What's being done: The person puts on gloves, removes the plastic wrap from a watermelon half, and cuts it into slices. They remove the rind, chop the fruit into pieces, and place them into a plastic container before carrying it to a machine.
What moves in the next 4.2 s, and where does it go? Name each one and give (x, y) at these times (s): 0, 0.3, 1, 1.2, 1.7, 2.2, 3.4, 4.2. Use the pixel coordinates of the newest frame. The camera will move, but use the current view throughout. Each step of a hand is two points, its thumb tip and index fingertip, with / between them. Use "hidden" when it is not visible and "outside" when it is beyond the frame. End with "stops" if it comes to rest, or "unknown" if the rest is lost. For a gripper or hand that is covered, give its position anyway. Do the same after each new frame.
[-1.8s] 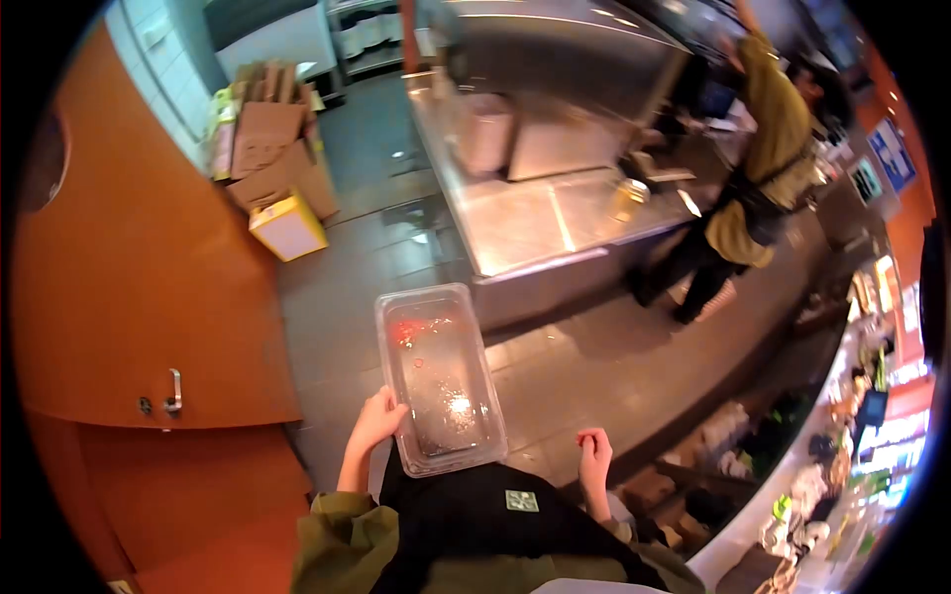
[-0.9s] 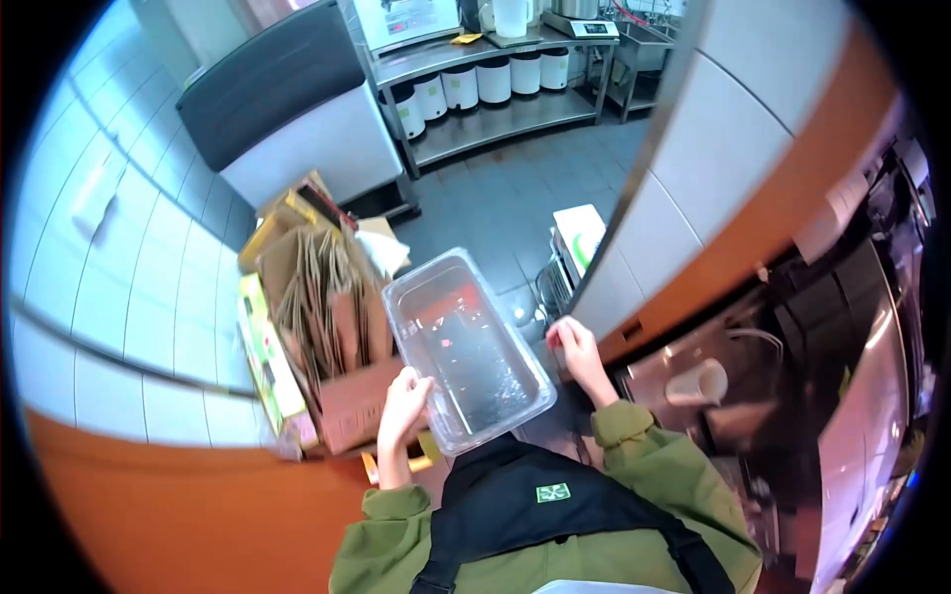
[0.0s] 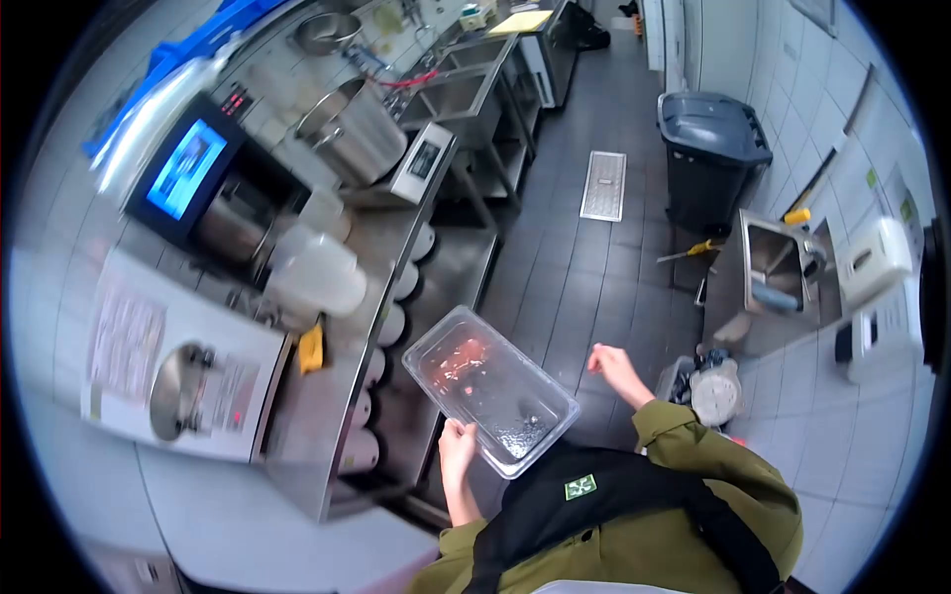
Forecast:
clear plastic container: (489, 391) (500, 201) (549, 39) (542, 21) (540, 9) (536, 5) (521, 5) (521, 5)
left hand: (473, 421)/(467, 430) (480, 225)/(472, 232) (538, 46)/(535, 48) (534, 27)/(531, 28) (536, 10)/(535, 13) (541, 11)/(538, 13) outside outside/(547, 0)
right hand: (594, 343)/(590, 368) (545, 196)/(544, 203) (568, 43)/(572, 44) (561, 23)/(563, 26) (578, 2)/(577, 3) (548, 1)/(546, 2) outside outside

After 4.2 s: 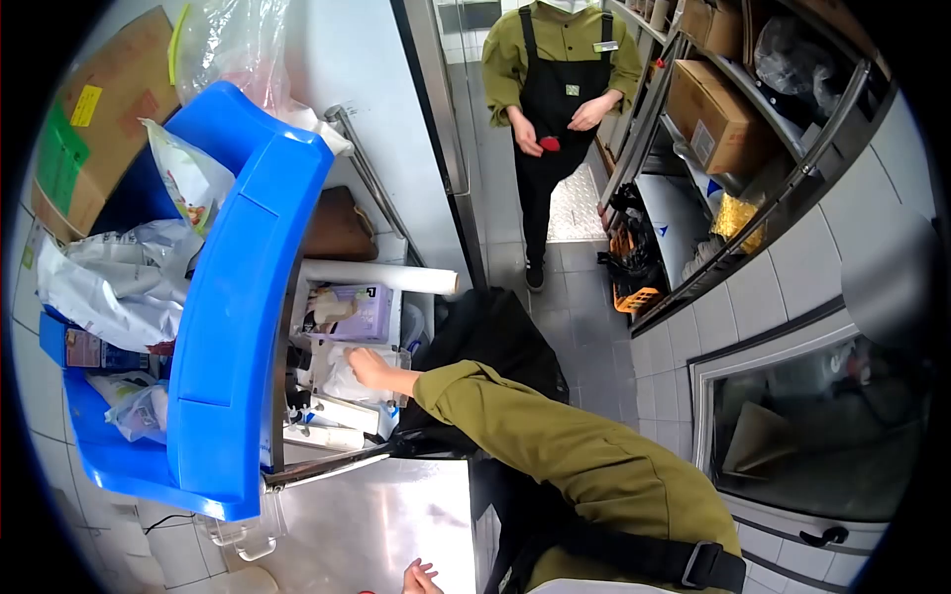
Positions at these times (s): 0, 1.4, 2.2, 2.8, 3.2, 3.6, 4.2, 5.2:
left hand: (404, 564)/(406, 559) (422, 450)/(425, 451) (433, 524)/(442, 520) (492, 554)/(493, 555) (483, 576)/(485, 575) (506, 568)/(498, 572) (506, 573)/(496, 571) (561, 509)/(560, 509)
right hand: (358, 367)/(352, 363) (468, 451)/(463, 448) (466, 490)/(467, 480) (491, 539)/(494, 541) (502, 570)/(487, 577) (492, 552)/(476, 550) (482, 541)/(482, 550) (469, 454)/(446, 465)

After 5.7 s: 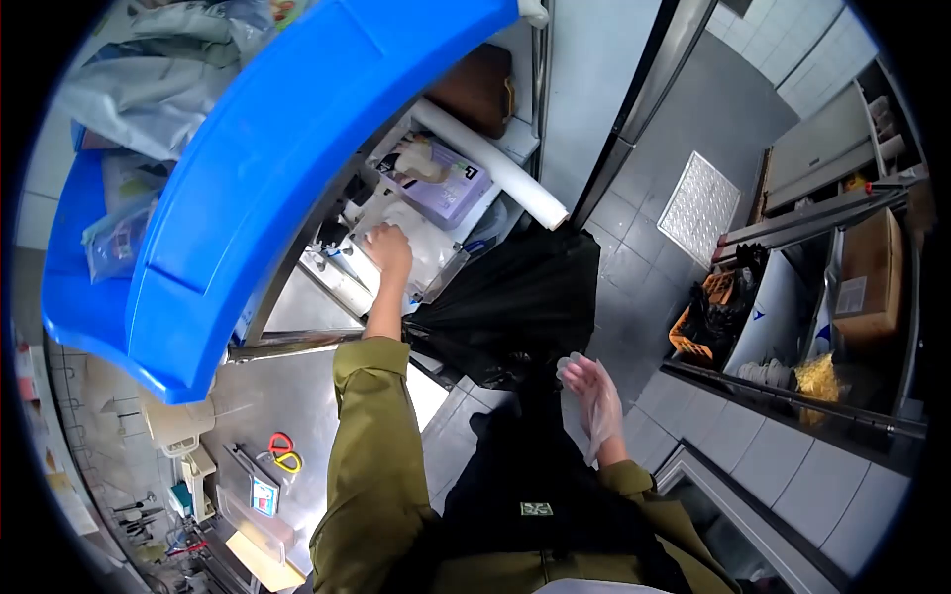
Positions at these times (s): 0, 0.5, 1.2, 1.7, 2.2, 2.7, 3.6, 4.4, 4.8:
stainless steel fridge door: hidden hidden hidden hidden hidden hidden hidden (389, 593) (343, 586)
stainless steel fridge door: hidden hidden hidden hidden hidden hidden hidden (377, 537) (372, 492)
left hand: (402, 236)/(394, 232) (341, 251)/(349, 241) (362, 393)/(389, 381) (419, 440)/(416, 450) (393, 509)/(390, 499) (430, 494)/(435, 483) (342, 539)/(335, 514) outside outside
right hand: (601, 366)/(580, 359) (543, 321)/(522, 320) (443, 395)/(444, 393) (427, 451)/(427, 437) (412, 477)/(407, 473) (432, 494)/(419, 497) (404, 560)/(401, 564) (405, 551)/(411, 549) (357, 490)/(356, 481)

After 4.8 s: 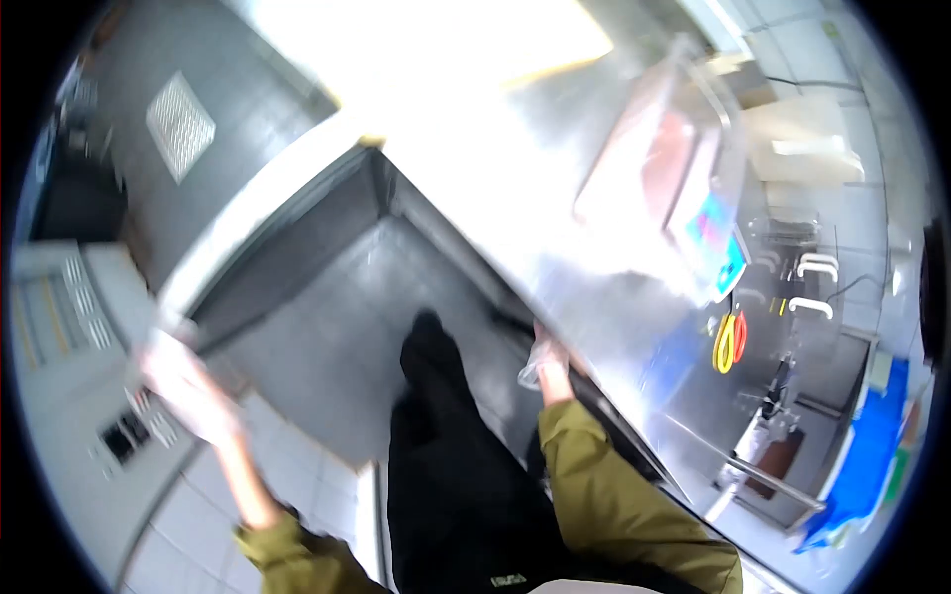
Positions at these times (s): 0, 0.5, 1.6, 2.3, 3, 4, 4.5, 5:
watermelon half: hidden hidden (274, 383) outside outside stops
clear plastic wrap: hidden hidden (285, 375) outside outside outside outside outside
stainless steel fridge door: (282, 230) (250, 223) (250, 223) (250, 223) (234, 255) hidden hidden hidden
left hand: (177, 353)/(168, 334) (481, 237)/(487, 243) (130, 312)/(192, 269) outside (181, 280)/(182, 269) (476, 328)/(485, 337) unknown
right hand: (548, 322)/(548, 311) (537, 331)/(537, 331) (458, 449)/(453, 385) outside/(670, 17) (583, 16)/outside (710, 478)/(689, 448) outside (547, 8)/(539, 14)

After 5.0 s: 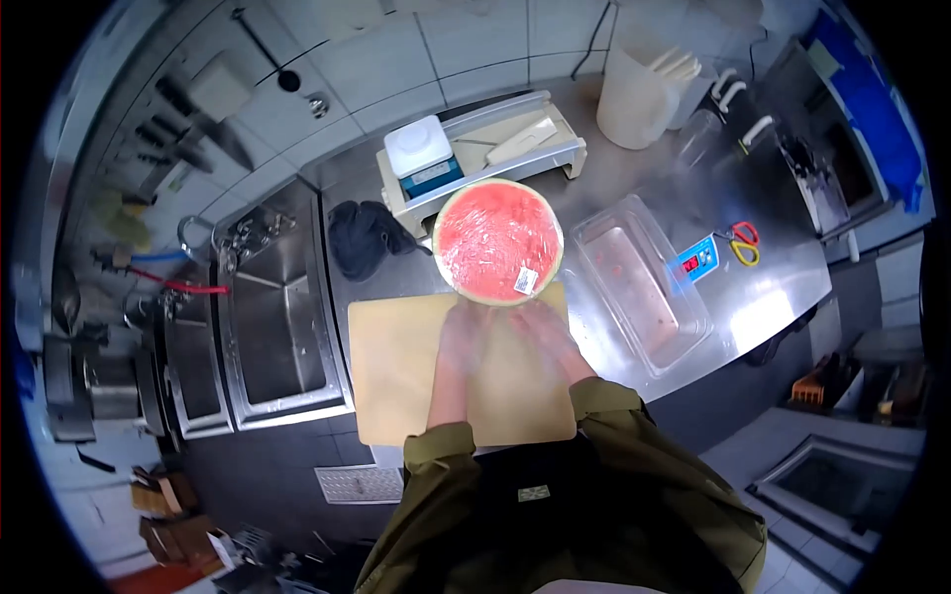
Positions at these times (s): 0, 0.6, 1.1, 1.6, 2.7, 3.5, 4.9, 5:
clear plastic wrap: (498, 249) (492, 248) (495, 222) (452, 149) (470, 214) stops
large black-handled knife: (205, 125) (205, 125) (205, 125) (205, 125) (205, 122) (321, 323) (543, 149) (557, 160)
left hand: (472, 295)/(485, 291) (403, 255)/(410, 252) (455, 247)/(451, 250) (409, 118)/(413, 122) (171, 127)/(163, 117) (298, 365)/(310, 360) (451, 242)/(434, 216) (438, 246)/(436, 228)
right hand: (518, 309)/(518, 312) (550, 269)/(549, 274) (528, 197)/(525, 203) (485, 89)/(494, 96) (358, 360)/(359, 358) (304, 383)/(308, 381) (541, 225)/(541, 216) (544, 234)/(546, 221)

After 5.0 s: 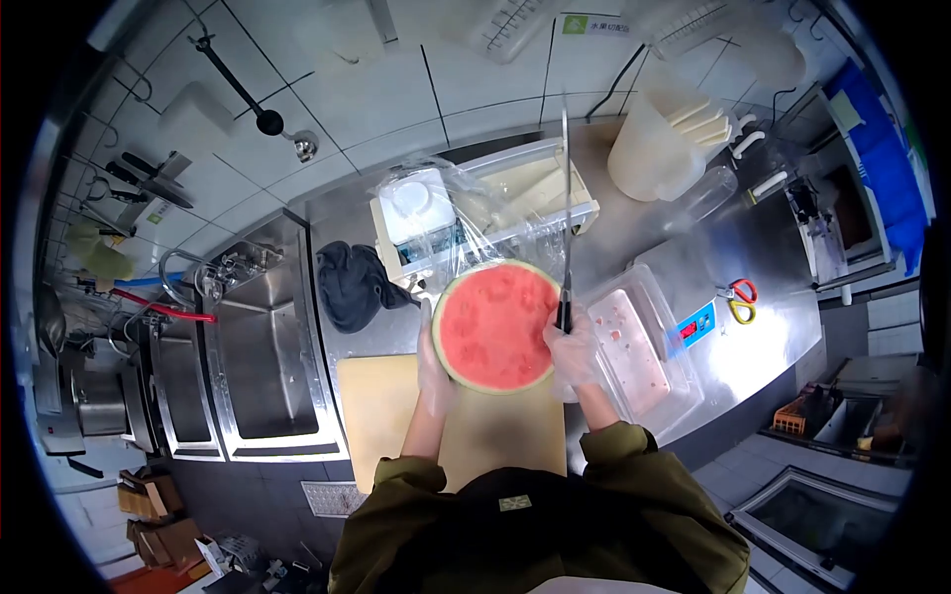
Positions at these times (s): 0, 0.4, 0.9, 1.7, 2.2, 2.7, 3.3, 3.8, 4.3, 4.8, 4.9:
watermelon half: (499, 327) (493, 383) (458, 443) (465, 436) (462, 432) (460, 429) (466, 418) (434, 447) (409, 455) (405, 445) (405, 445)
large black-handled knife: (566, 223) (554, 272) (529, 364) (504, 448) (491, 438) (486, 417) (479, 409) (483, 408) (419, 419) (452, 390) (459, 459)
left hand: (439, 333)/(435, 304) (455, 408)/(422, 378) (395, 444)/(388, 419) (392, 426)/(401, 409) (390, 424)/(392, 405) (395, 433)/(390, 404) (394, 426)/(406, 416) (374, 437)/(393, 428) (352, 427)/(374, 421) (354, 471)/(372, 453) (355, 472)/(373, 454)
right hand: (549, 320)/(552, 303) (544, 382)/(553, 353) (513, 458)/(521, 424) (504, 524)/(509, 517) (497, 493)/(504, 490) (508, 481)/(510, 475) (491, 453)/(505, 437) (491, 455)/(504, 461) (446, 481)/(457, 480) (467, 488)/(477, 486) (454, 511)/(458, 508)

